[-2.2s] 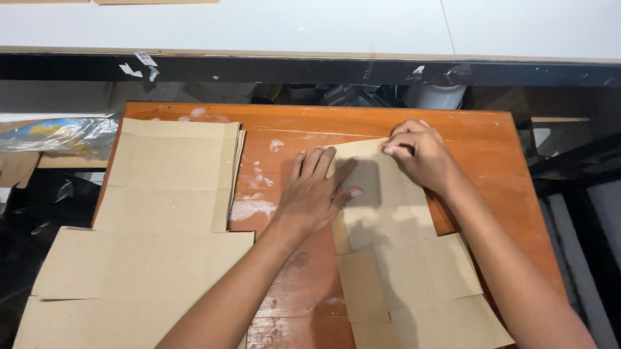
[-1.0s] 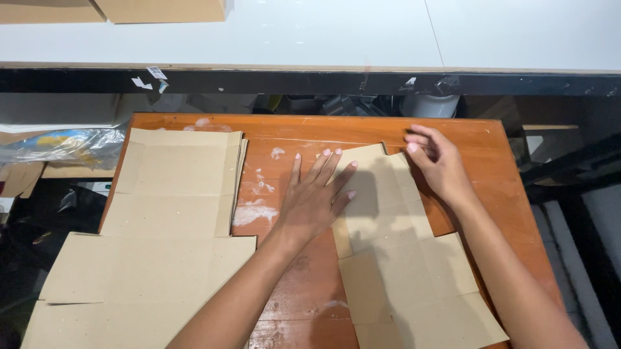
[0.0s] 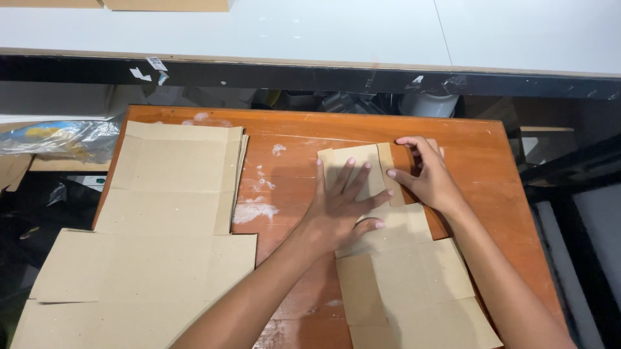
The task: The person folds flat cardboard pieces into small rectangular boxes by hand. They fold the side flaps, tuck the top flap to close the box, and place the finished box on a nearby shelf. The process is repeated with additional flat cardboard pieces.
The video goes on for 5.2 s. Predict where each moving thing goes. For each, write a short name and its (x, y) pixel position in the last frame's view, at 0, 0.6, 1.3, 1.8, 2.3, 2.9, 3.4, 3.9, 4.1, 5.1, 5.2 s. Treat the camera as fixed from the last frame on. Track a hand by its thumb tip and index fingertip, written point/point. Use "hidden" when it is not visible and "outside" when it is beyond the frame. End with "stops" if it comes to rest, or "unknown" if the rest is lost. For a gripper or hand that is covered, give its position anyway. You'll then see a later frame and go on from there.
brown cardboard box blank: (398, 250) (397, 250) (397, 254) (396, 259) (393, 256) (393, 261) (394, 263) (382, 257) (375, 257) stops
left hand: (389, 223)/(391, 195) (385, 219)/(387, 196) (386, 222)/(387, 198) (384, 220)/(387, 197) (381, 222)/(386, 221) (384, 223)/(387, 223) (384, 221)/(390, 220) (387, 238)/(387, 214) (395, 242)/(387, 217) (385, 251)/(389, 215) (386, 251)/(388, 216)
right hand: (391, 175)/(398, 141) (397, 202)/(400, 144) (393, 186)/(403, 131) (415, 228)/(416, 192) (405, 227)/(416, 185) (403, 236)/(426, 169) (412, 276)/(434, 194) (451, 284)/(437, 263) (419, 292)/(400, 278) (406, 277)/(418, 201) (401, 251)/(427, 183)

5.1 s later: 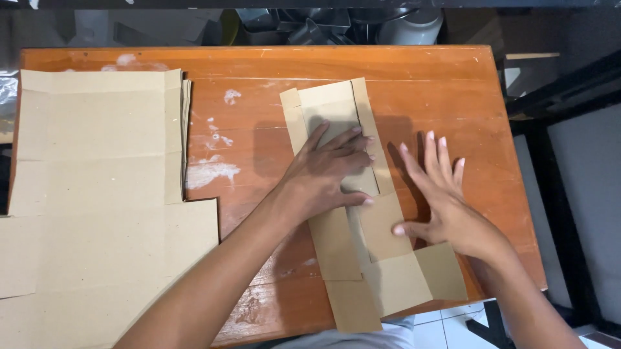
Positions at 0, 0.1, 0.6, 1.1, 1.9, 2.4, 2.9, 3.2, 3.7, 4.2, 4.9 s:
brown cardboard box blank: (354, 208) (353, 209) (359, 210) (348, 202) (323, 175) (313, 173) (308, 174) (306, 174) (308, 172) (299, 182) (306, 197)
left hand: (365, 204)/(368, 165) (366, 204)/(368, 166) (368, 206)/(369, 169) (366, 189)/(366, 152) (351, 224)/(342, 226) (360, 229)/(363, 208) (347, 220)/(361, 203) (352, 225)/(360, 203) (348, 222)/(363, 200) (378, 254)/(377, 226) (311, 320)/(283, 242)
right hand: (388, 229)/(401, 147) (383, 202)/(411, 124) (383, 214)/(404, 136) (438, 215)/(421, 175) (352, 313)/(385, 242) (390, 266)/(366, 257) (362, 217)/(386, 160) (373, 257)/(395, 187) (376, 259)/(394, 194) (383, 288)/(387, 198) (356, 258)/(360, 219)

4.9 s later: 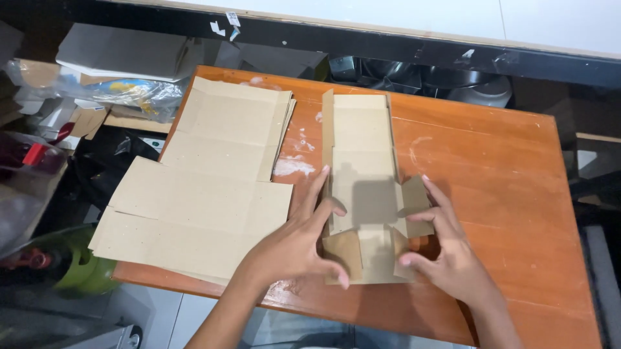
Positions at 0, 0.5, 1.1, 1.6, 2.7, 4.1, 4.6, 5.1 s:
brown cardboard box blank: (367, 192) (366, 195) (359, 180) (371, 169) (392, 205) (395, 216) (386, 210) (384, 204)
left hand: (353, 287)/(341, 223) (355, 262)/(343, 234) (332, 215)/(320, 162) (321, 195)/(306, 155) (355, 189)/(360, 167) (369, 269)/(336, 165) (349, 244)/(339, 183) (342, 233)/(337, 177)
right hand: (399, 255)/(408, 224) (397, 259)/(414, 230) (414, 206)/(396, 178) (420, 224)/(415, 165) (437, 191)/(423, 191) (420, 198)/(415, 163) (422, 206)/(421, 159) (424, 230)/(417, 190)

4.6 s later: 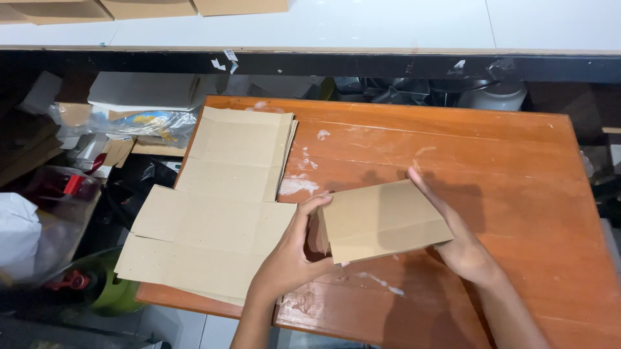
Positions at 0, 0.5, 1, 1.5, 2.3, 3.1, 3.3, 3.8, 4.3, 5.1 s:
brown cardboard box blank: (380, 223) (376, 218) (378, 225) (379, 227) (379, 223) (372, 220) (370, 218) (376, 215) (375, 208) (375, 203)
left hand: (344, 259)/(331, 200) (337, 249)/(330, 193) (337, 253)/(333, 199) (341, 255)/(337, 203) (326, 243)/(329, 203) (320, 254)/(340, 226) (322, 251)/(337, 217) (335, 251)/(343, 215) (335, 243)/(342, 209) (353, 249)/(355, 179)
right hand: (416, 218)/(415, 170) (419, 242)/(408, 203) (442, 229)/(428, 208) (435, 255)/(426, 227) (435, 241)/(431, 229) (426, 236)/(423, 234) (412, 240)/(415, 249) (417, 245)/(421, 235) (421, 239)/(432, 209) (400, 256)/(400, 165)

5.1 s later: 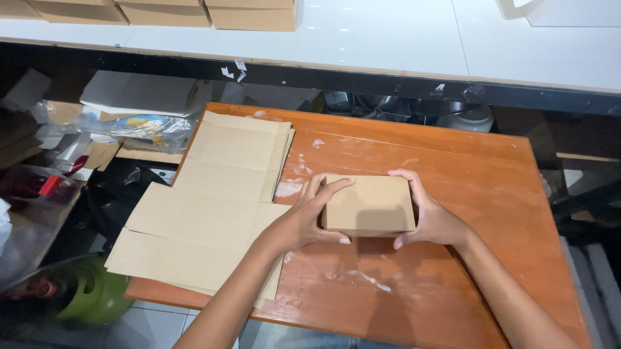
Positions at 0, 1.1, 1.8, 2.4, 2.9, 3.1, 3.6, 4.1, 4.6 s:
brown cardboard box blank: (369, 206) outside outside outside outside outside outside outside hidden
brown cardboard box blank: (215, 202) (215, 202) (215, 202) (227, 211) (226, 230) (230, 241) (396, 245) (399, 242) (418, 234)
left hand: (349, 247)/(351, 184) (203, 285)/(210, 261) (233, 279)/(226, 251) (230, 293)/(236, 265) (158, 292)/(180, 282) (175, 286)/(178, 282) (334, 328)/(341, 282) (321, 347)/(328, 268) (364, 270)/(372, 240)
right hand: (391, 255)/(390, 174) outside outside (257, 303)/(237, 271) (268, 284)/(257, 294) (292, 260)/(276, 256) (479, 309)/(469, 302) (451, 334)/(426, 318) (435, 287)/(436, 265)

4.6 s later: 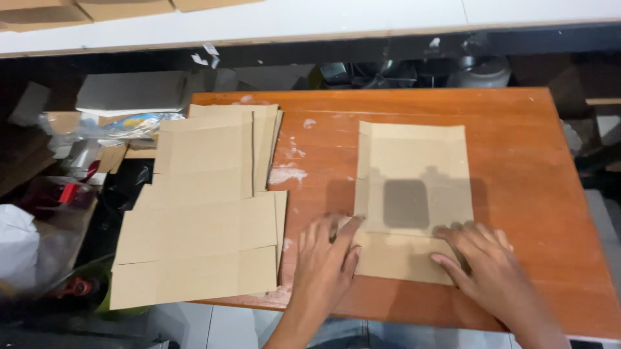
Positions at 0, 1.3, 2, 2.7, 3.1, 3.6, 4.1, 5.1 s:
brown cardboard box blank: (412, 206) (404, 198) (405, 196) (400, 237) (396, 233) (389, 198) (391, 207) (395, 205)
left hand: (355, 249)/(360, 218) (374, 249)/(386, 224) (373, 247)/(384, 226) (313, 241)/(368, 240) (302, 250)/(361, 251) (342, 244)/(346, 225) (360, 245)/(370, 222) (359, 243)/(373, 221)
right hand: (434, 259)/(436, 236) (427, 277)/(462, 191) (438, 274)/(472, 198) (446, 335)/(444, 328) (466, 317)/(463, 310) (436, 195)/(443, 181) (405, 187)/(400, 164) (432, 253)/(448, 172)

